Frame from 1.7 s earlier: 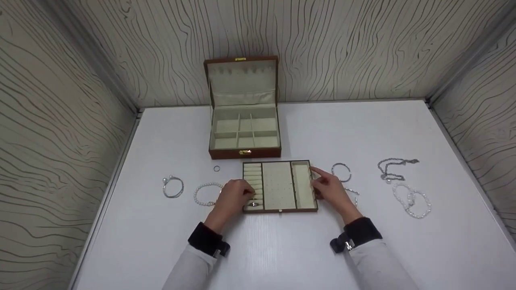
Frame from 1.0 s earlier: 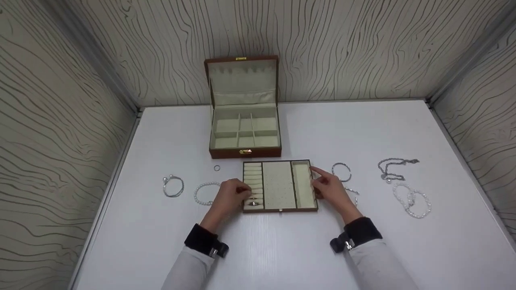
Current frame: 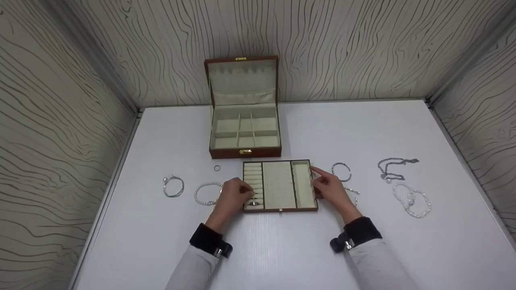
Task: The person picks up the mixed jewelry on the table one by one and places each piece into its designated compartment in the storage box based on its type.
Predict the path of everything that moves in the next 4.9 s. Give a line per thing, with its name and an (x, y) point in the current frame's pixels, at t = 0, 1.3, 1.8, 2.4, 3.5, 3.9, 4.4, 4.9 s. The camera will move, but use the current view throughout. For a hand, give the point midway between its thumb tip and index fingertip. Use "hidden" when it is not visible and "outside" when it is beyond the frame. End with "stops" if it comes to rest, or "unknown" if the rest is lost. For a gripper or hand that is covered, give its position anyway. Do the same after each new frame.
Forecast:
small silver ring: (217, 168) hidden hidden hidden hidden (219, 171) (233, 168) (246, 175)
left hand: (260, 199) (226, 177) (228, 177) (223, 187) (224, 187) (227, 179) (241, 174) (252, 180)

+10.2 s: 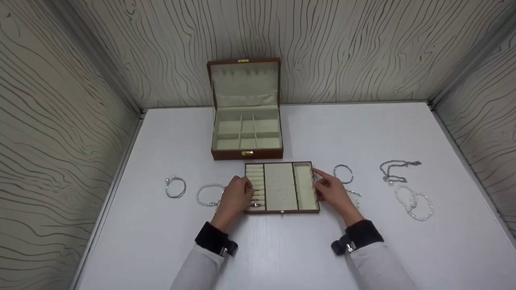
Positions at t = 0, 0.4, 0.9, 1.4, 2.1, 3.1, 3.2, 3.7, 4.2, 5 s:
pearl stud earring: (391, 184) (391, 184) (391, 184) (391, 184) (391, 184) hidden hidden (392, 184) (393, 184) (352, 180)
right hand: (319, 183) (319, 183) (320, 182) (320, 183) (321, 184) (365, 179) (364, 182) (393, 189) (394, 190) (358, 186)

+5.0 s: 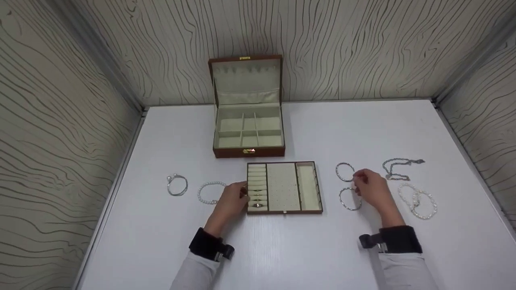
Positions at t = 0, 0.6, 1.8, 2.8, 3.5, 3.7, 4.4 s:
pearl stud earring: (355, 178) (306, 187) (275, 200) (273, 203) stops
right hand: (360, 184) (310, 195) (280, 207) (277, 209) (276, 212) (277, 209) (311, 189)

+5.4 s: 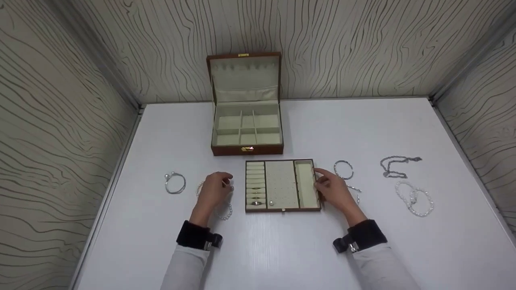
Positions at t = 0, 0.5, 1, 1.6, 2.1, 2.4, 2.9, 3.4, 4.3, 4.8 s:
left hand: (238, 190) (242, 194) (243, 192) (243, 188) (254, 185) (267, 191) (282, 204) stops

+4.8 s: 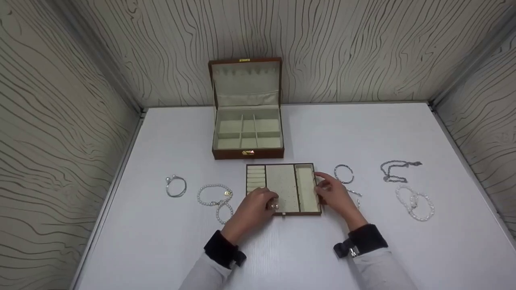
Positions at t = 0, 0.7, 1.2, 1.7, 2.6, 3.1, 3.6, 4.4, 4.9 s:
jewelry tray with cream lining: (283, 189) (283, 189) (290, 188) (308, 186) (320, 167) (318, 155) stops
pearl stud earring: (277, 206) (288, 204) (288, 204) (288, 204) (288, 204) (288, 204) (288, 204) hidden hidden
twisted silver bangle: (344, 174) (344, 174) (344, 174) (347, 173) (362, 172) hidden hidden (363, 172) (363, 172)
left hand: (281, 210) (253, 205) (262, 213) (280, 211) (297, 194) (299, 185) (292, 180) (235, 158) (234, 159)
right hand: (321, 187) (323, 202) (331, 205) (351, 201) (362, 186) (359, 176) (356, 171) (293, 159) (287, 157)

